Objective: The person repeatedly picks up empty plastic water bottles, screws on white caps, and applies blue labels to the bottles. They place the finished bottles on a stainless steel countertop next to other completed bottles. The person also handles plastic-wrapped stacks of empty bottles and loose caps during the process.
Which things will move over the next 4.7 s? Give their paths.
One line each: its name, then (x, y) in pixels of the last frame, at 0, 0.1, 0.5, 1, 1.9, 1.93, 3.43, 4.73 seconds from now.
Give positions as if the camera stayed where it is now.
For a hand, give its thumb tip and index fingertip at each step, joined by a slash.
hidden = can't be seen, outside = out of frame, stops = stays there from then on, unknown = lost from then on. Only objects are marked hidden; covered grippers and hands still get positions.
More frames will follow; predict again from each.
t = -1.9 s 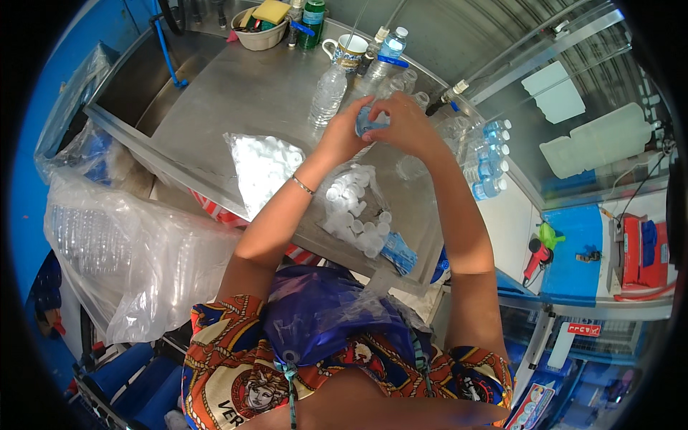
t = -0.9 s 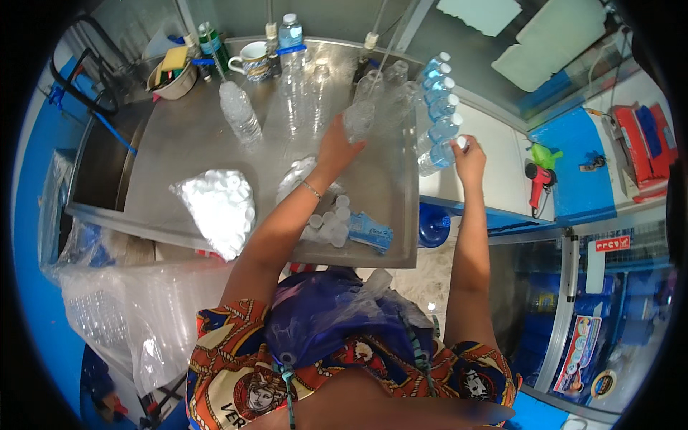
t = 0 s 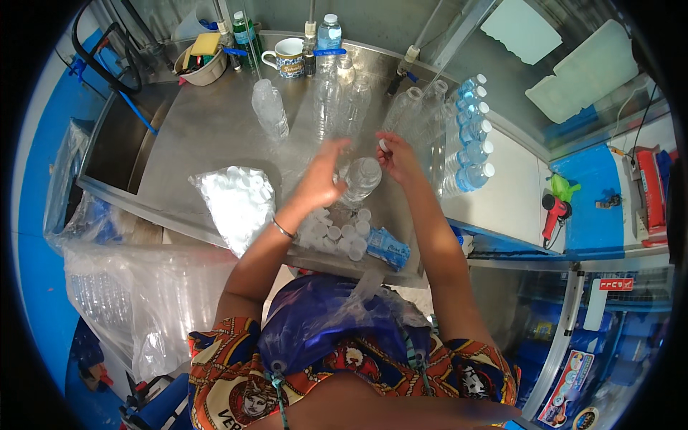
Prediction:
clear filled water bottle: (360, 181) (360, 181) (360, 181) (356, 180) (344, 129) (344, 129) (335, 131) (335, 131)
clear filled water bottle: (271, 110) (271, 110) (271, 110) (271, 110) (271, 110) (271, 110) (229, 126) (233, 140)
clear plastic bottle: (402, 112) (402, 112) (404, 114) (394, 133) (378, 171) (374, 171) (384, 139) (384, 139)
white bottle cap: (384, 145) (385, 147) (400, 159) (383, 143) (347, 112) stops
white bottle cap: hidden hidden hidden hidden hidden hidden (343, 216) (224, 115)
left hand: (346, 173)/(349, 138) (335, 137)/(338, 103) (407, 111)/(408, 83) (396, 138)/(401, 112) (348, 151)/(330, 124) (345, 150)/(327, 124) (246, 138)/(222, 120) (313, 129)/(297, 113)
right hand: (383, 139)/(375, 132) (386, 143)/(379, 136) (399, 162)/(391, 148) (364, 180)/(362, 159) (398, 135)/(393, 133) (399, 136)/(389, 137) (334, 221)/(342, 213) (220, 123)/(208, 108)

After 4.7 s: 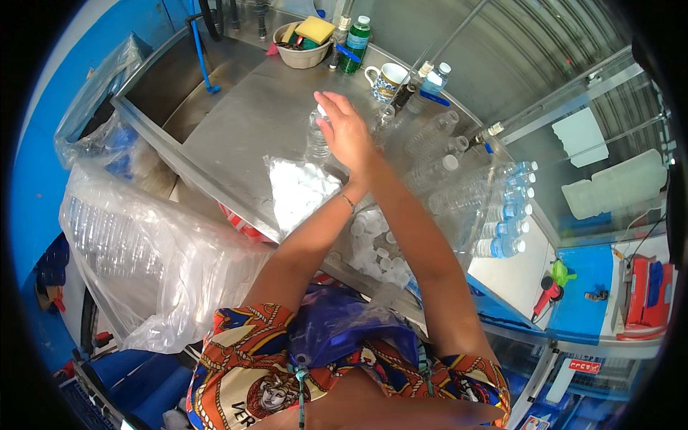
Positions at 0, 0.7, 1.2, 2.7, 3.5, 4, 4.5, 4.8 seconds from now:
clear filled water bottle: (430, 175) (430, 175) (430, 175) (430, 175) (430, 175) (423, 180) (436, 193) (433, 257)
clear filled water bottle: (319, 138) (322, 132) (325, 129) (396, 233) (394, 257) (396, 162) (390, 165) (390, 165)
clear plastic bottle: (380, 124) (373, 118) (371, 152) (373, 130) stops
white bottle cap: (449, 162) (449, 162) (449, 162) (449, 162) (449, 162) (446, 158) (464, 178) (486, 201)
white bottle cap: (323, 110) (327, 106) (329, 108) (447, 173) (461, 220) (409, 144) (407, 150) (407, 150)
left hand: (387, 157)/(378, 137) (319, 154)/(304, 127) (334, 151)/(313, 124) (384, 237)/(420, 231) (396, 280)/(407, 254) (400, 186)/(383, 149) (425, 212)/(413, 168) (444, 268)/(451, 249)
right hand: (324, 118)/(319, 98) (371, 116)/(392, 95) (382, 127)/(365, 135) (463, 174)/(437, 156) (460, 204)/(449, 200) (442, 155)/(446, 142) (457, 176)/(464, 162) (499, 202)/(485, 188)

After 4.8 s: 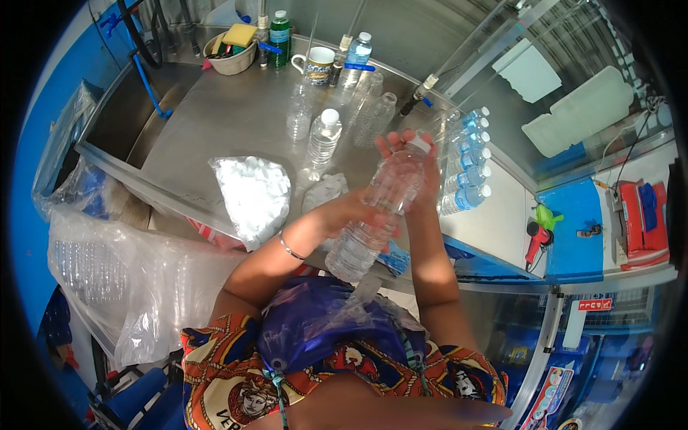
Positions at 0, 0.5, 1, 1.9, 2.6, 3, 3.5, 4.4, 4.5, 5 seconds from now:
clear filled water bottle: (376, 213) (373, 227) (393, 208) (381, 174) (387, 168) (383, 173) stops
clear filled water bottle: (324, 140) (324, 140) (324, 140) (324, 140) (324, 140) (324, 140) (324, 140) (324, 140) (325, 137) (327, 125)
white bottle cap: (419, 144) (428, 186) (423, 190) (394, 159) (397, 159) (394, 160) (399, 161) hidden hidden hidden
blue label sleeve: hidden hidden hidden (400, 213) (389, 169) (383, 173) stops
blue label sleeve: hidden hidden hidden hidden hidden (383, 241) (382, 217) (358, 113) (335, 113) (322, 119)
blue label sleeve: hidden hidden hidden hidden hidden hidden (377, 211) (283, 135) (295, 123) (312, 121)
left hand: (386, 220)/(398, 203) (373, 250)/(386, 221) (379, 235)/(370, 191) (399, 217)/(400, 217) (391, 184)/(385, 140) (379, 196)/(368, 160) (382, 229)/(388, 225) (314, 147)/(292, 133) (320, 140)/(298, 114) (334, 140)/(316, 97)
right hand: (432, 141)/(413, 131) (431, 173)/(424, 181) (428, 178)/(424, 184) (398, 212)/(400, 210) (408, 181)/(405, 172) (385, 248)/(385, 241) (386, 218)/(392, 212) (366, 125)/(369, 121) (355, 118)/(356, 110) (344, 117)/(343, 103)

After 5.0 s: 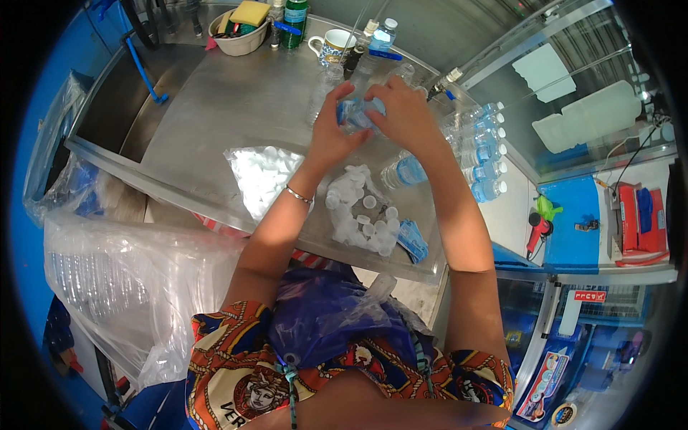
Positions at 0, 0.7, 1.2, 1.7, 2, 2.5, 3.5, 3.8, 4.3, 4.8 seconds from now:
clear filled water bottle: (405, 172) (404, 169) (399, 179) (509, 237) (505, 178) (497, 139) (508, 133) stops
clear filled water bottle: (358, 116) (356, 123) (388, 153) (503, 217) (509, 158) (498, 125) stops
white bottle cap: hidden (423, 148) hidden hidden hidden hidden (518, 127) stops
white bottle cap: (368, 109) (370, 108) (420, 155) (531, 205) (522, 154) (508, 115) stops
blue label sleeve: (411, 170) (409, 168) (410, 179) (520, 234) (511, 177) (502, 138) (508, 133) (508, 133) hidden hidden
blue label sleeve: (363, 114) (352, 128) (388, 154) (513, 217) (516, 162) (505, 127) (501, 132) (501, 132) hidden hidden
blue label sleeve: (342, 112) hidden hidden (476, 213) (494, 185) (505, 191) (511, 189) (449, 220) (410, 238) hidden
left hand: (365, 133)/(347, 86) (360, 145)/(344, 111) (376, 170)/(375, 136) (482, 227)/(484, 201) (492, 195)/(496, 176) (504, 196)/(507, 184) (510, 194)/(511, 185) (456, 211)/(454, 198) (243, 259)/(250, 243) (107, 288)/(99, 274)
right hand: (378, 109)/(377, 94) (411, 145)/(415, 128) (397, 162)/(412, 135) (516, 202)/(520, 195) (508, 148)/(513, 144) (495, 110)/(499, 103) (485, 155)/(488, 148) (450, 217)/(460, 187) (400, 239)/(407, 219) (139, 289)/(129, 298)

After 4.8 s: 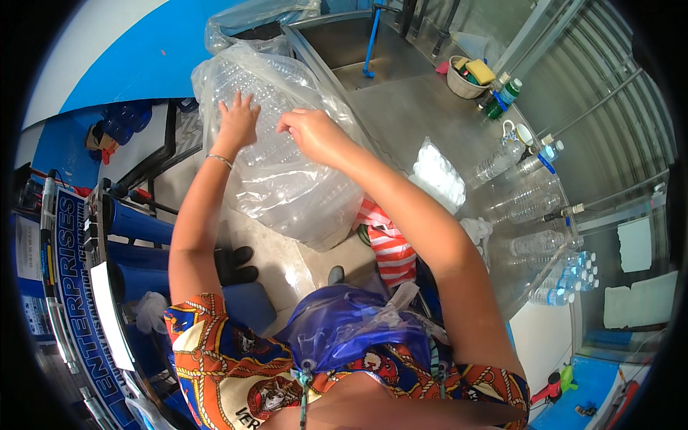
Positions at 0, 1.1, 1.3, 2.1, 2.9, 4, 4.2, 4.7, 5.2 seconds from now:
clear plastic bottle: (497, 163) (497, 163) (497, 163) (504, 155) (483, 159) (471, 170) (474, 169) (482, 162) (467, 137)
clear empty plastic bottle: hidden (415, 89) (498, 189) (501, 183) (501, 183) (501, 183) (498, 172) (504, 159) (477, 186)
clear empty plastic bottle: hidden hidden (341, 63) (397, 115) stops
clear empty plastic bottle: hidden hidden (393, 101) (418, 134) stops
white bottle cap: hidden hidden hidden (479, 245) (481, 180) (484, 158) (486, 158) (492, 154) (474, 125)
left hand: (248, 124)/(252, 111) (248, 129)/(233, 107) (369, 144)/(353, 105) (490, 173)/(491, 138) (475, 177)/(476, 151) (504, 195)/(497, 174) (502, 195)/(498, 172) (469, 182)/(471, 154) (457, 159)/(452, 134)
right hand: (302, 141)/(287, 136) (409, 132)/(396, 107) (482, 197)/(503, 185) (470, 252)/(473, 248) (483, 170)/(481, 164) (497, 161)/(521, 154) (497, 164)/(520, 156) (505, 156)/(519, 144) (509, 161)/(495, 163)

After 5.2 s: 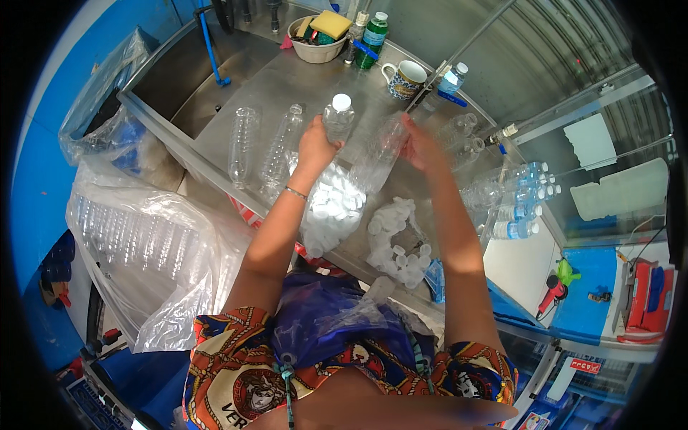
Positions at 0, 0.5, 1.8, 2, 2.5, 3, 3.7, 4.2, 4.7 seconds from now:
clear plastic bottle: (338, 120) (339, 119) (435, 250) (445, 258) (437, 161) (435, 164) (439, 162) (429, 157) (422, 117)
clear empty plastic bottle: (380, 154) (394, 160) (392, 130) stops
white bottle cap: (341, 102) (342, 101) (496, 220) (504, 232) (448, 147) (450, 149) (446, 147) (443, 146) (435, 96)
white bottle cap: hidden hidden hidden hidden hidden hidden hidden (400, 240) (458, 217)
blue label sleeve: hidden hidden hidden hidden hidden (449, 244) (446, 153) (429, 160) (424, 118)
left hand: (341, 144)/(323, 119) (348, 140)/(329, 118) (428, 255)/(441, 244) (433, 262)/(448, 260) (432, 183)/(423, 145) (449, 239)/(454, 229) (450, 167)/(453, 127) (425, 178)/(420, 145) (421, 148)/(413, 123)
right hand: (403, 118)/(388, 125) (407, 127)/(409, 129) (487, 202)/(473, 204) (498, 219)/(482, 213) (448, 261)/(450, 250) (452, 243)/(460, 232) (450, 148)/(455, 139) (403, 248)/(405, 242) (452, 220)/(458, 209)

